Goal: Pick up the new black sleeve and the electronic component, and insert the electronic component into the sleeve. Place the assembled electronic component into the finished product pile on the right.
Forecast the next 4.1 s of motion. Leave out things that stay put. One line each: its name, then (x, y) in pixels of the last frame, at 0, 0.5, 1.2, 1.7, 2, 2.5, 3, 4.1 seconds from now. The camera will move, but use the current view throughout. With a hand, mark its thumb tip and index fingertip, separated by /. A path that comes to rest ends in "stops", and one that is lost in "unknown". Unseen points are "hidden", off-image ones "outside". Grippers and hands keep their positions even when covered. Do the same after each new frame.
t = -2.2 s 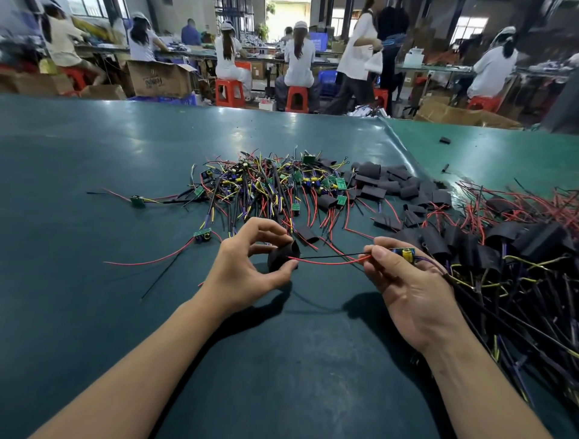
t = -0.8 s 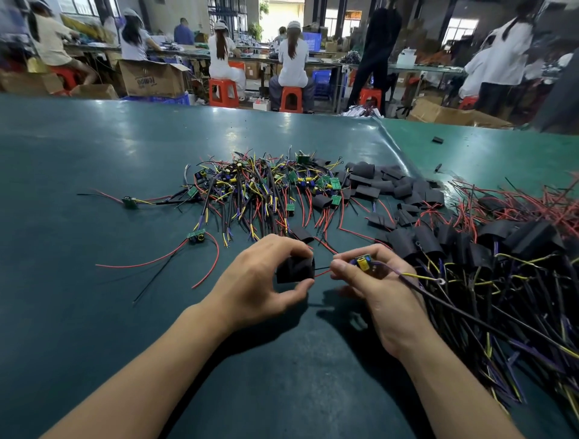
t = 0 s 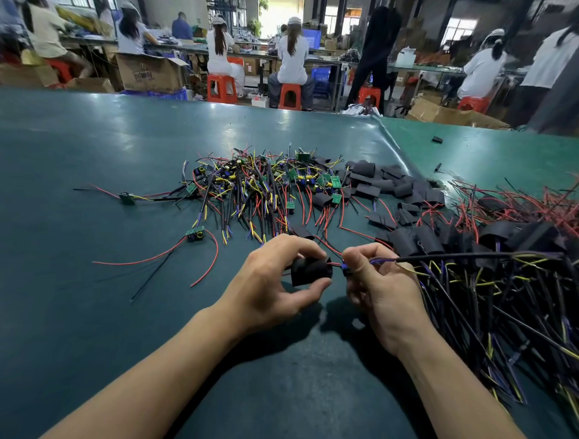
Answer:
black sleeve: (310, 271) (306, 269) (305, 265) (305, 266) (317, 260) (315, 262) hidden hidden
circuit board with wires: (351, 267) (333, 262) (327, 260) (323, 262) (331, 258) (331, 259) hidden hidden
left hand: (326, 278)/(321, 252) (321, 274)/(316, 250) (322, 273)/(317, 249) (324, 273)/(319, 247) (325, 275)/(316, 247) (324, 272)/(322, 246) (299, 255)/(292, 238) (295, 228)/(295, 228)
right hand: (345, 253)/(349, 260) (337, 273)/(327, 253) (339, 265)/(333, 255) (333, 267)/(326, 260) (342, 262)/(335, 254) (327, 265)/(325, 278) (419, 228)/(396, 230) (340, 261)/(348, 235)

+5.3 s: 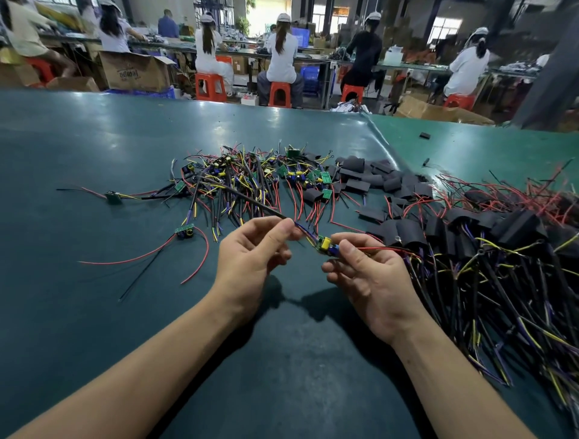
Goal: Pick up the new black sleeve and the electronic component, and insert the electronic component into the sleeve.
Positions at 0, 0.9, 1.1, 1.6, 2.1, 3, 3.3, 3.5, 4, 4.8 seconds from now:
black sleeve: hidden hidden hidden hidden hidden (261, 252) (261, 246) (277, 258) (294, 260) (302, 258)
circuit board with wires: (328, 246) (313, 270) (339, 264) (374, 244) (373, 242) (384, 232) (374, 235) (363, 238) (319, 257) (319, 255)
left hand: (293, 226)/(293, 227) (314, 249)/(311, 248) (296, 215)/(301, 227) (363, 216)/(370, 209) (363, 213)/(366, 204) (259, 266)/(267, 237) (261, 262)/(267, 231) (272, 274)/(281, 243) (288, 275)/(296, 243) (296, 269)/(301, 237)
right hand: (339, 249)/(330, 242) (310, 271)/(298, 260) (325, 250)/(328, 250) (374, 230)/(372, 233) (371, 228)/(370, 230) (369, 230)/(381, 220) (357, 235)/(369, 225) (345, 239)/(357, 231) (328, 242)/(309, 247) (324, 250)/(323, 249)

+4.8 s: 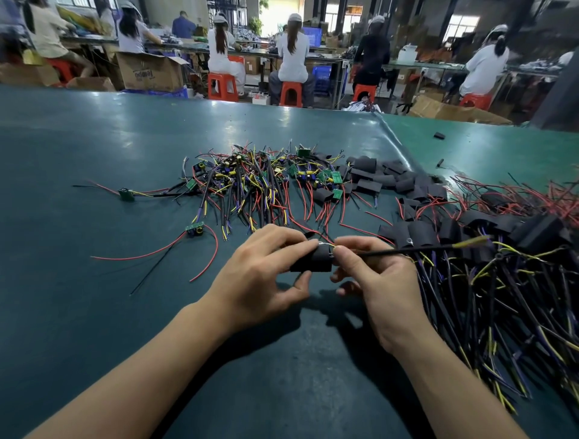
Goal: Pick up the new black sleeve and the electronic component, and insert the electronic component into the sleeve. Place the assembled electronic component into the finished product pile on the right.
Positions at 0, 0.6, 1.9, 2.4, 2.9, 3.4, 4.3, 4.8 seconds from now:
black sleeve: (311, 258) (349, 233) (508, 235) stops
circuit board with wires: (329, 255) (364, 236) hidden hidden hidden hidden hidden hidden
circuit board with wires: hidden hidden hidden hidden (357, 229) (402, 230) (426, 221) (422, 225)
left hand: (305, 270)/(311, 237) (310, 255)/(307, 227) (212, 203)/(208, 204) (233, 179)/(232, 190) (352, 256)/(346, 268) (333, 203)/(328, 221) (371, 194)/(371, 190) (362, 201)/(366, 189)
right hand: (334, 251)/(333, 250) (361, 227)/(361, 243) (344, 248)/(337, 249) (343, 250)/(336, 253) (349, 249)/(359, 218) (416, 230)/(409, 232) (441, 232)/(444, 214) (433, 225)/(441, 220)

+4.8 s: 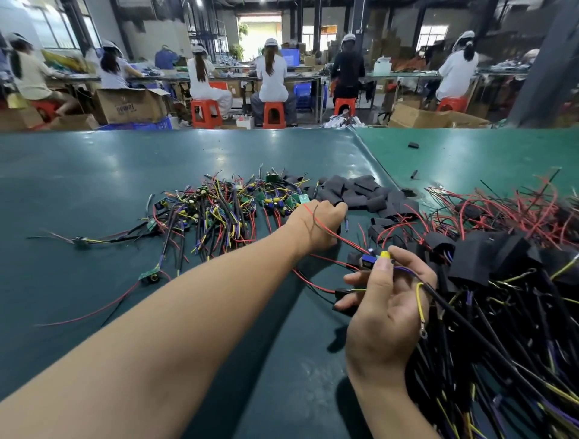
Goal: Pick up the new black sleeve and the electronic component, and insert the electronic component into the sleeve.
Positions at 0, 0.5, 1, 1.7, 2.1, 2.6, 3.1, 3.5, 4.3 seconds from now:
black sleeve: hidden (222, 279) (240, 281) (246, 289) (246, 289) (251, 290) (266, 297) (267, 305) (261, 295)
circuit board with wires: (375, 260) (375, 275) (354, 273) (380, 268) (370, 270) (350, 273) (318, 277) (288, 295) (279, 291)
left hand: (330, 226)/(333, 213) (225, 284)/(211, 252) (243, 293)/(234, 252) (250, 300)/(245, 253) (251, 301)/(245, 252) (253, 305)/(258, 259) (270, 312)/(274, 267) (275, 315)/(282, 274) (268, 307)/(267, 269)
right hand: (386, 259)/(395, 252) (358, 252)/(390, 261) (328, 268)/(343, 261) (352, 258)/(368, 252) (344, 261)/(357, 257) (325, 269)/(335, 262) (327, 268)/(302, 265) (294, 282)/(301, 279) (287, 284)/(281, 290)

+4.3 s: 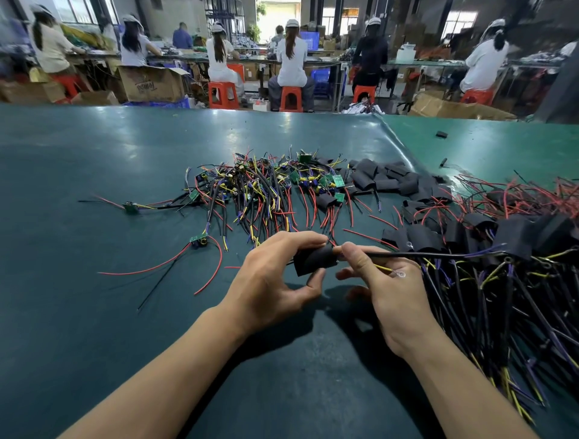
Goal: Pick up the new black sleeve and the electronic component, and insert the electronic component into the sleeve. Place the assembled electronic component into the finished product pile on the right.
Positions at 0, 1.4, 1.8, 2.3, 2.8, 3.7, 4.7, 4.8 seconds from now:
black sleeve: (315, 259) (299, 270) (306, 272) (309, 270) (330, 250) hidden hidden hidden
circuit board with wires: (333, 255) (319, 267) (321, 268) (330, 265) (346, 248) hidden hidden hidden
circuit board with wires: hidden hidden hidden hidden hidden hidden (341, 250) (354, 245)
left hand: (320, 270)/(321, 235) (325, 274)/(315, 243) (330, 280)/(320, 250) (319, 278)/(313, 255) (326, 263)/(312, 229) (271, 238)/(270, 243) (323, 261)/(330, 263) (313, 250)/(319, 253)
right hand: (345, 248)/(335, 255) (331, 257)/(318, 267) (326, 257)/(315, 271) (341, 248)/(330, 263) (336, 253)/(334, 261) (347, 254)/(343, 253) (353, 250)/(345, 244) (367, 242)/(361, 238)

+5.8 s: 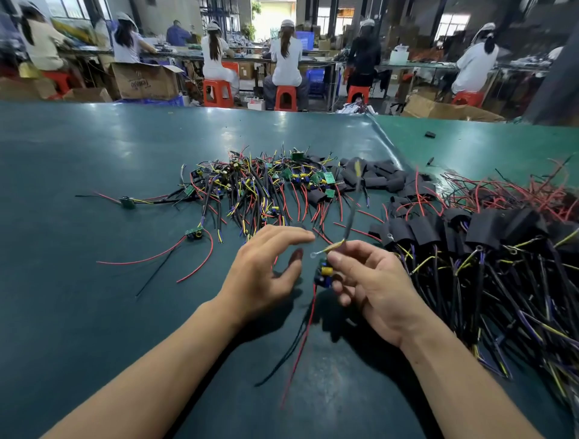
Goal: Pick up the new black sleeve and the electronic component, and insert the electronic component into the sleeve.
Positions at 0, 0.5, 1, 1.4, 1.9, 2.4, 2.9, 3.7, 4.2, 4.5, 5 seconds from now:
black sleeve: (316, 196) (316, 196) (321, 195) (313, 226) (297, 293) (280, 277) (275, 260) (274, 259) (297, 264) stops
circuit board with wires: (324, 273) (373, 233) (390, 229) (412, 229) (410, 232) (401, 236) (391, 240) (389, 245) (318, 257) (317, 256) (317, 263)
left hand: (294, 255)/(308, 237) (298, 213)/(308, 213) (309, 196)/(321, 195) (277, 251)/(293, 239) (302, 285)/(286, 269) (288, 285)/(289, 267) (280, 273)/(281, 226) (280, 272)/(280, 228) (301, 276)/(303, 240) (301, 276)/(302, 243) (299, 272)/(303, 247)
right hand: (329, 256)/(330, 254) (364, 234)/(375, 215) (379, 230)/(383, 219) (390, 227)/(397, 213) (384, 229)/(390, 218) (373, 233)/(382, 226) (363, 243)/(370, 233) (361, 247)/(365, 238) (327, 252)/(321, 243) (328, 253)/(322, 248) (325, 261)/(326, 259)

